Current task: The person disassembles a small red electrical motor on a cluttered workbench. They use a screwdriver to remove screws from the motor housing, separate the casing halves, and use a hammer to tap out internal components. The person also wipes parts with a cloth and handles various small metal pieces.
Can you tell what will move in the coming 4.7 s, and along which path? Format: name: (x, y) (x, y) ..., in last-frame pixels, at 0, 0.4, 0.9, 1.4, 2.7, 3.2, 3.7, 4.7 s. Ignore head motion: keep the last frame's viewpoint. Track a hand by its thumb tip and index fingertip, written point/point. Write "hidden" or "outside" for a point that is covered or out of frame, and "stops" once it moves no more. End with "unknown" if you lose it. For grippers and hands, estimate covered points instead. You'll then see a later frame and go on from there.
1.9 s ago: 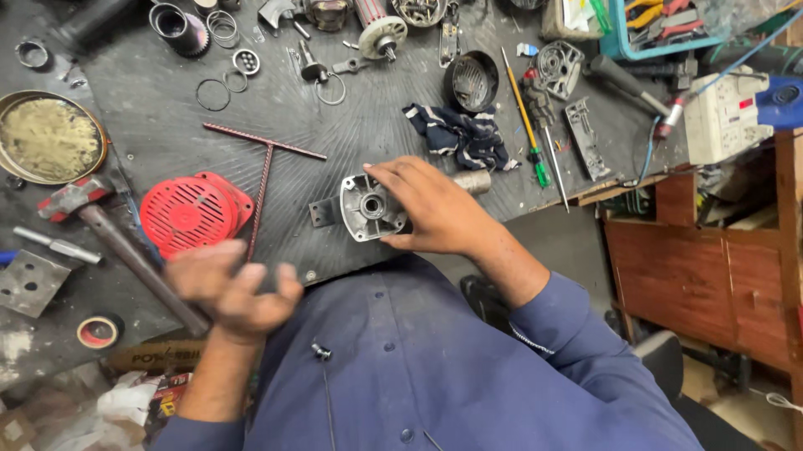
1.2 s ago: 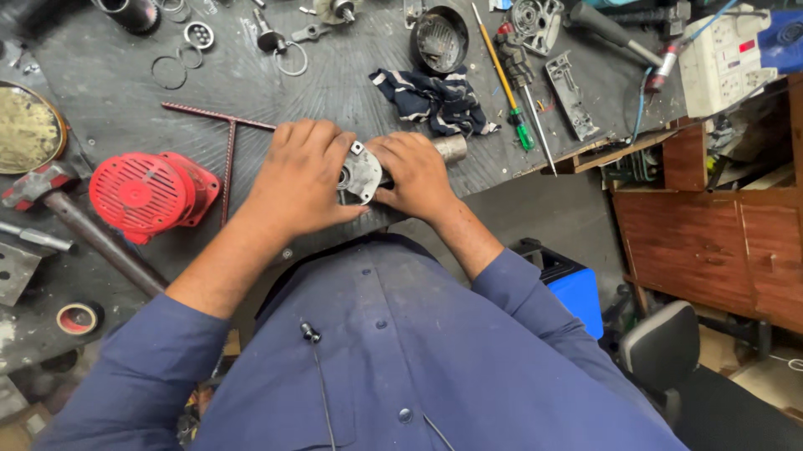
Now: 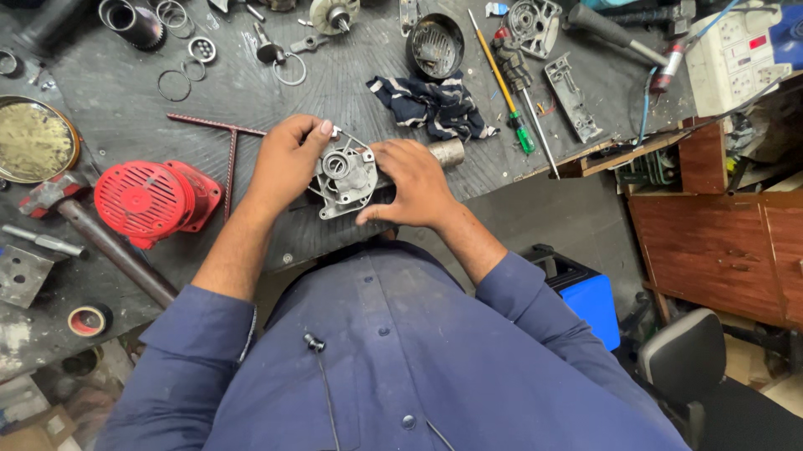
left hand: (328, 122)/(330, 136) (349, 203)/(308, 145) (361, 211)/(308, 147) (355, 207)/(312, 144) (320, 180)/(314, 130) (322, 178)/(318, 131) (310, 169)/(296, 144) (313, 162)/(317, 177)
right hand: (360, 222)/(366, 152) (368, 140)/(377, 150) (355, 132)/(373, 153) stops

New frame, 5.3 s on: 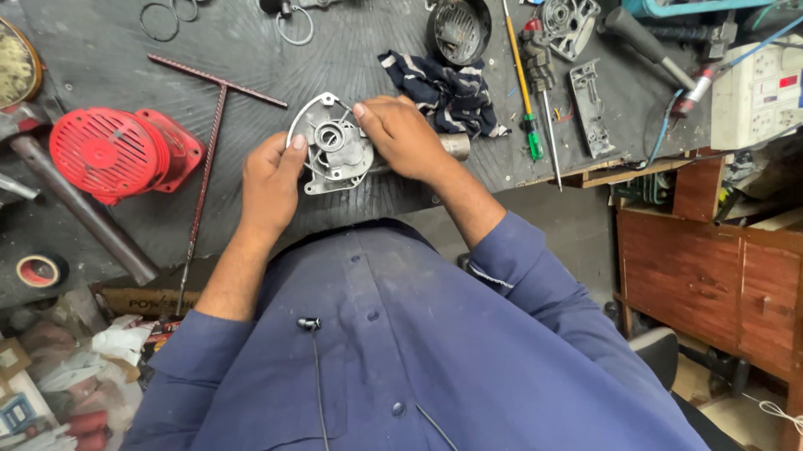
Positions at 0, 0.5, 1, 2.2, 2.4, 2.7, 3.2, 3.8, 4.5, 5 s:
silver gearbox cover plate: (330, 144) (329, 144) (332, 148) (333, 144) (333, 144) (332, 145) (333, 147) (332, 145) (332, 148) (359, 147)
left hand: (300, 140)/(302, 163) (300, 139)/(305, 156) (308, 162)/(309, 175) (317, 161)/(302, 182) (315, 162)/(302, 179) (318, 162)/(304, 178) (309, 148)/(313, 170) (308, 146)/(311, 168) (308, 149)/(280, 161) (373, 191)/(356, 89)
right hand: (359, 111)/(372, 131) (358, 112)/(371, 128) (361, 120)/(376, 136) (363, 117)/(376, 136) (363, 118)/(376, 133) (364, 117)/(379, 133) (361, 118)/(376, 134) (362, 116)/(377, 132) (367, 112)/(376, 121) (401, 182)/(403, 135)

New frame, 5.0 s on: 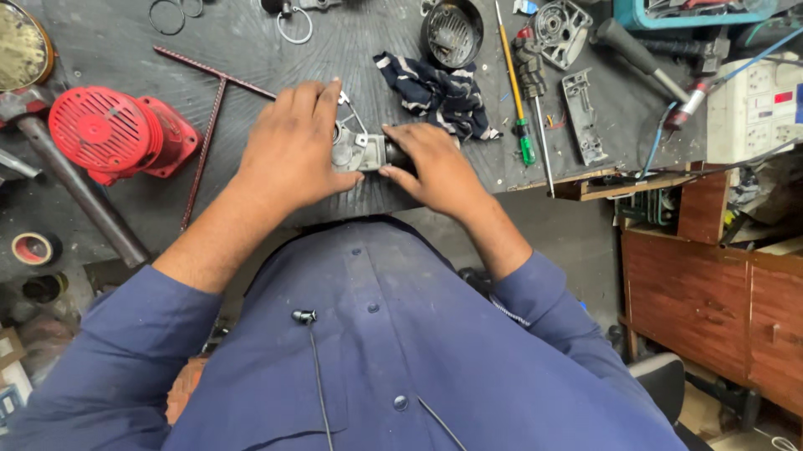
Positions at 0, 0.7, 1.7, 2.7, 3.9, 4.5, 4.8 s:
silver gearbox cover plate: (343, 135) (321, 159) (359, 122) (332, 169) (351, 105) stops
metal gear housing with cylindrical handle: (371, 150) (361, 136) (383, 110) (339, 159) (371, 108) (379, 103) (386, 108)
red-headed hammer: (72, 175) (72, 175) (69, 160) (128, 280) (317, 224) (334, 200) (322, 181)
left hand: (355, 180)/(339, 77) (347, 191)/(359, 175) (142, 225)/(104, 210) (174, 271)/(189, 263) (293, 252)/(283, 236) (314, 229)/(293, 208) (305, 211)/(284, 196)
right hand: (384, 173)/(387, 126) (388, 168)/(383, 117) (387, 154)/(416, 92) (351, 193)/(364, 140) (368, 144)/(406, 107) (372, 139)/(411, 106) (380, 145)/(418, 109)

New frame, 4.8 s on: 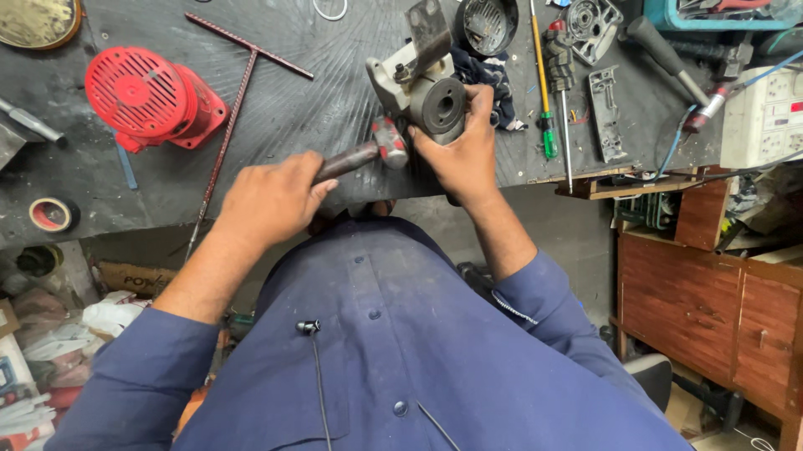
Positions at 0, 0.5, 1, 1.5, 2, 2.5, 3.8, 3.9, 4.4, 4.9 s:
silver gearbox cover plate: (378, 86) (357, 83) (357, 83) (357, 83) (357, 83) (357, 83) (335, 84) (343, 97) (375, 193) (326, 199)
metal gear housing with cylindrical handle: (424, 90) (427, 92) (472, 98) (424, 151) (416, 170) (437, 156) (420, 168) (414, 168) (425, 165) (425, 165)
red-headed hammer: (339, 164) (318, 163) (288, 183) (231, 175) (222, 174) stops
left hand: (336, 188)/(316, 172) (322, 187)/(298, 171) (290, 199)/(274, 180) (340, 186)/(330, 141) (406, 201)/(384, 124) (432, 187)/(400, 111) (349, 135)/(305, 31) (351, 155)/(302, 45) (348, 238)/(362, 168) (290, 254)/(294, 212)
right hand: (414, 127)/(456, 93) (417, 131)/(459, 95) (464, 129)/(488, 83) (454, 138)/(424, 127) (423, 130)/(421, 122) (449, 168)/(450, 139) (406, 182)/(421, 155) (406, 189)/(418, 161) (408, 218)/(409, 194) (348, 215)/(343, 196)

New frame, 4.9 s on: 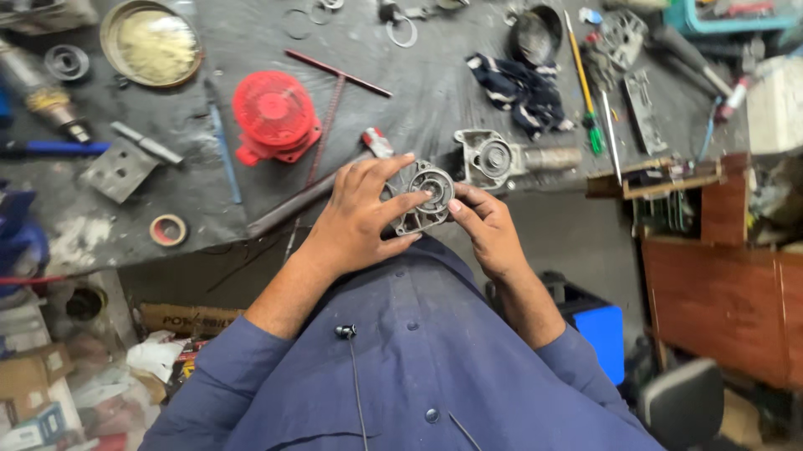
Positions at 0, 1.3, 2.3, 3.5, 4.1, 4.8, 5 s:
silver gearbox cover plate: (420, 197) (595, 144) (687, 94) stops
metal gear housing with cylindrical handle: (504, 159) (497, 165) (519, 159) (507, 160) (522, 151) (517, 149) (511, 150)
long grey plastic handle half: (644, 111) (644, 111) (643, 107) (649, 111) (600, 77) (546, 79) (573, 48)
left hand: (411, 238)/(426, 194) (487, 194)/(505, 143) (552, 136)/(541, 108) (538, 142)/(530, 129) (551, 143)/(549, 121) (514, 156)/(508, 132) (506, 154)/(502, 129)
right hand: (452, 204)/(441, 190) (626, 178)/(613, 171) (650, 135)/(682, 107) (664, 133)/(677, 118) (641, 110)/(646, 81) (582, 111)/(585, 78) (592, 78)/(600, 55)

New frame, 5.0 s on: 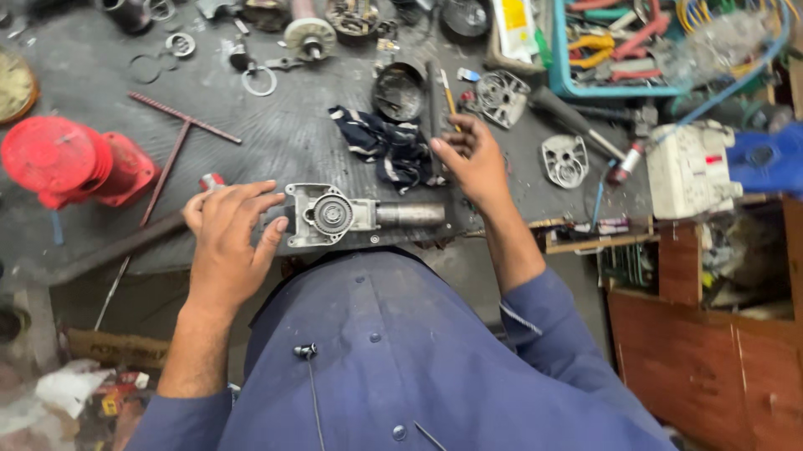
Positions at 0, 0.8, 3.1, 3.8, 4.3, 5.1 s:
long grey plastic handle half: (435, 110) (432, 33) (392, 8) (392, 8) (392, 8) hidden
black bearing puller: hidden hidden hidden hidden (514, 147) (303, 202)
left hand: (287, 224)/(279, 198) (303, 222)/(298, 198) (257, 190)/(248, 173) unknown
right hand: (436, 144)/(451, 120) (448, 29)/(463, 16) unknown

